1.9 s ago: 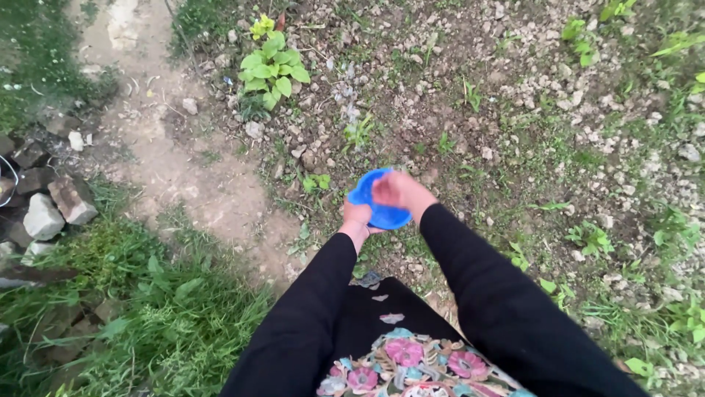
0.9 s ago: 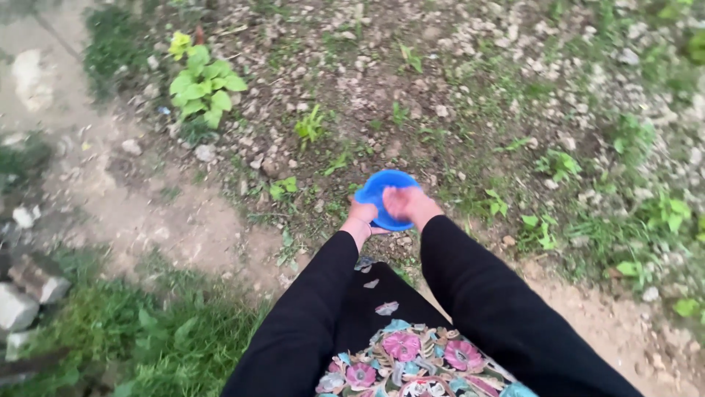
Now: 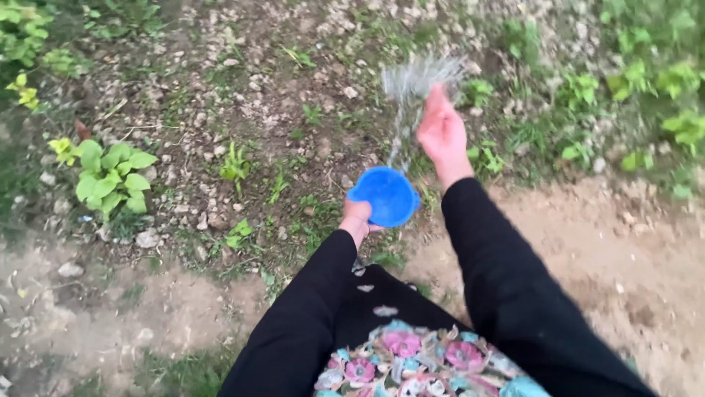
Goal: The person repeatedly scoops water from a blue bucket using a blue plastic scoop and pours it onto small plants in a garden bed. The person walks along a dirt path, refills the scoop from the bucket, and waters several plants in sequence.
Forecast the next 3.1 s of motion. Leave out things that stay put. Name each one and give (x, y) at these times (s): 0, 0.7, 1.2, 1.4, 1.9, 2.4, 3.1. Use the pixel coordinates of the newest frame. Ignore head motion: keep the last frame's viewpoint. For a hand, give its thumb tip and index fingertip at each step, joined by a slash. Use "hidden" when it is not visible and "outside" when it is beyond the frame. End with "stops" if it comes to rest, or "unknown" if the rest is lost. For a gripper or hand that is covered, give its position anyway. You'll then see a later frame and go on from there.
blue plastic scoop mug: (384, 197) (417, 201) (438, 192) (452, 188) (511, 201) (578, 200) (636, 182)
left hand: (370, 199)/(369, 190) (402, 202)/(402, 190) (427, 205)/(432, 186) (440, 199)/(436, 178) (502, 212)/(503, 191) (569, 206)/(561, 190) (628, 188)/(625, 168)
right hand: (434, 100)/(428, 98) (464, 94)/(457, 81) (442, 190)/(439, 183) (541, 119)/(541, 103) (506, 196)/(501, 189) (682, 133)/(683, 120) (671, 150)/(671, 139)

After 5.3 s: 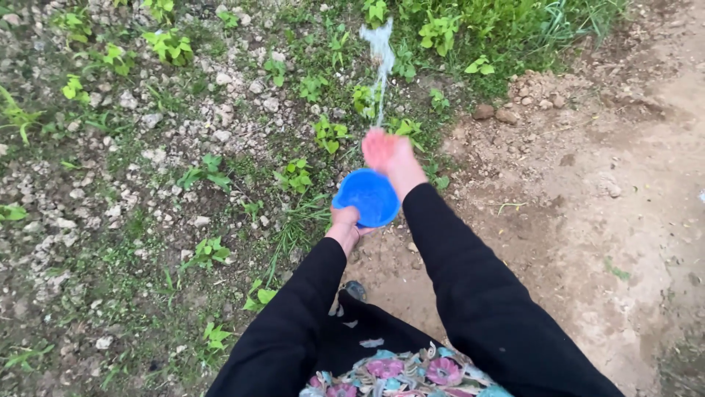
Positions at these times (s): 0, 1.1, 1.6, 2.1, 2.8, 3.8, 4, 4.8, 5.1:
blue plastic scoop mug: (367, 198) (344, 180) (334, 175) (361, 153) (438, 121) (434, 122) (413, 130) (429, 107) (454, 99)
left hand: (363, 218)/(352, 193) (336, 204)/(326, 180) (329, 190)/(309, 178) (357, 175)/(348, 149) (426, 143)/(418, 120) (414, 126)/(405, 111) (404, 137)/(391, 126) (425, 115)/(406, 103) (441, 111)/(429, 94)
right hand: (386, 137)/(385, 133) (349, 187)/(348, 187) (337, 98)/(330, 89) (359, 138)/(356, 128) (429, 133)/(427, 136) (407, 127)/(405, 129) (436, 76)/(443, 78) (453, 64)/(444, 69) (446, 97)/(439, 101)

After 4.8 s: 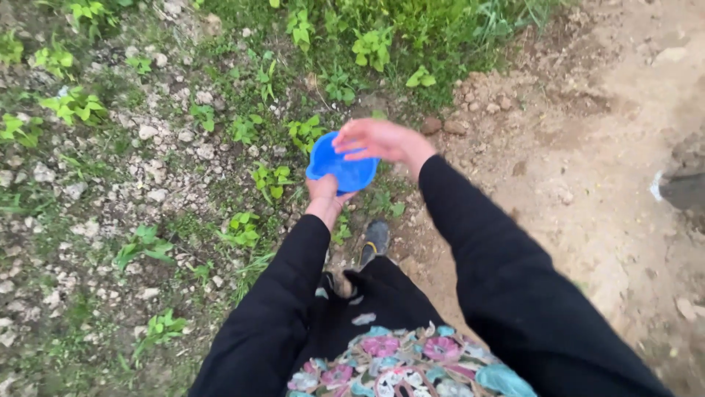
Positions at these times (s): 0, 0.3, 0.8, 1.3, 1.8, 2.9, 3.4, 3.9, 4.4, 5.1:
blue plastic scoop mug: (342, 163) (370, 146) (419, 115) (434, 83) (473, 40) outside outside outside outside (379, 71)
left hand: (337, 176)/(317, 161) (357, 163)/(344, 142) (415, 131)/(409, 110) (425, 96)/(412, 81) (433, 47)/(432, 58) outside/(396, 4) (399, 7)/(399, 11) (395, 12)/(394, 17) (394, 26)/(393, 29) (361, 98)/(354, 94)
right hand: (347, 131)/(339, 137) (365, 140)/(359, 143) (425, 98)/(419, 96) (453, 69)/(456, 84) (487, 25)/(493, 41) outside outside outside outside (373, 37)/(373, 51)

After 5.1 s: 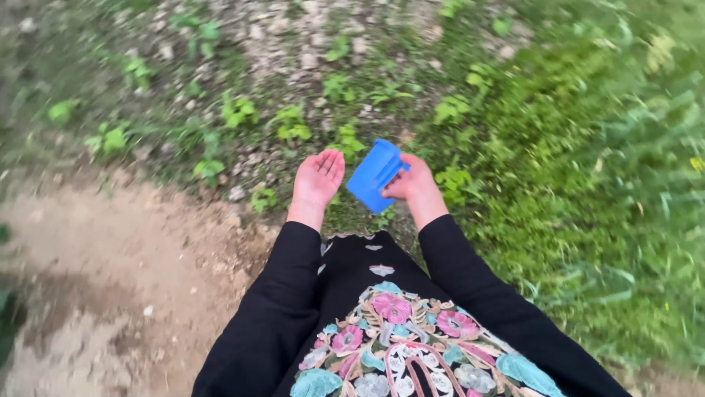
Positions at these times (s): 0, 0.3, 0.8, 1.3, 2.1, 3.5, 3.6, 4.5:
blue plastic scoop mug: (376, 175) (302, 161) (153, 199) outside outside outside outside outside
left hand: (321, 157)/(327, 150) (214, 191)/(221, 183) (98, 277)/(99, 267) outside outside outside outside outside
right hand: (403, 157)/(395, 163) (315, 139)/(313, 148) (144, 169)/(153, 176) outside outside outside outside outside

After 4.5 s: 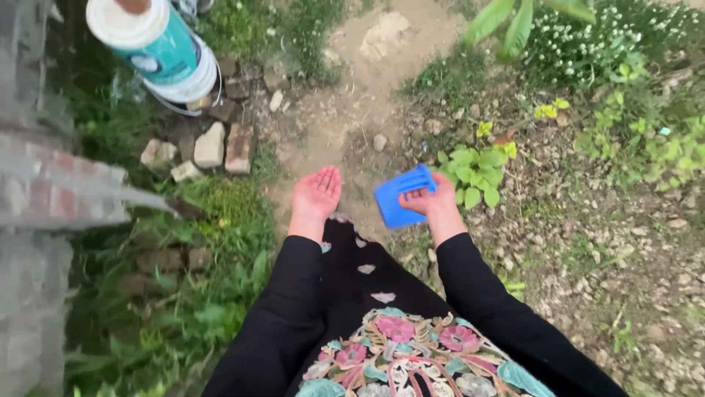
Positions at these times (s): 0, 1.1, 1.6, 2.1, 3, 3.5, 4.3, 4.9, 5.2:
blue plastic scoop mug: (404, 197) outside outside outside outside outside outside outside outside
left hand: (315, 173)/(322, 166) outside outside outside outside outside outside outside outside
right hand: (434, 169)/(423, 177) outside outside outside outside outside outside outside outside

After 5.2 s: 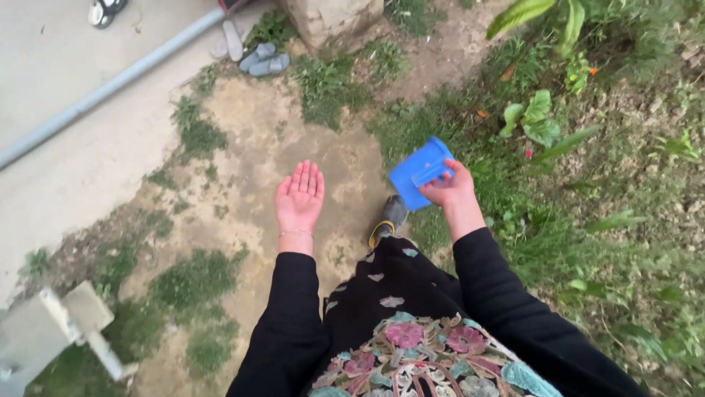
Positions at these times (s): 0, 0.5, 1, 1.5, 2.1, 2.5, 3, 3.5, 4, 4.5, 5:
blue plastic scoop mug: (422, 173) (451, 28) outside outside outside outside outside outside outside outside outside
left hand: (288, 175)/(298, 164) (347, 37)/(355, 32) outside outside outside outside outside outside outside outside outside
right hand: (448, 157)/(442, 163) (480, 29)/(472, 36) outside outside outside outside outside outside outside outside outside

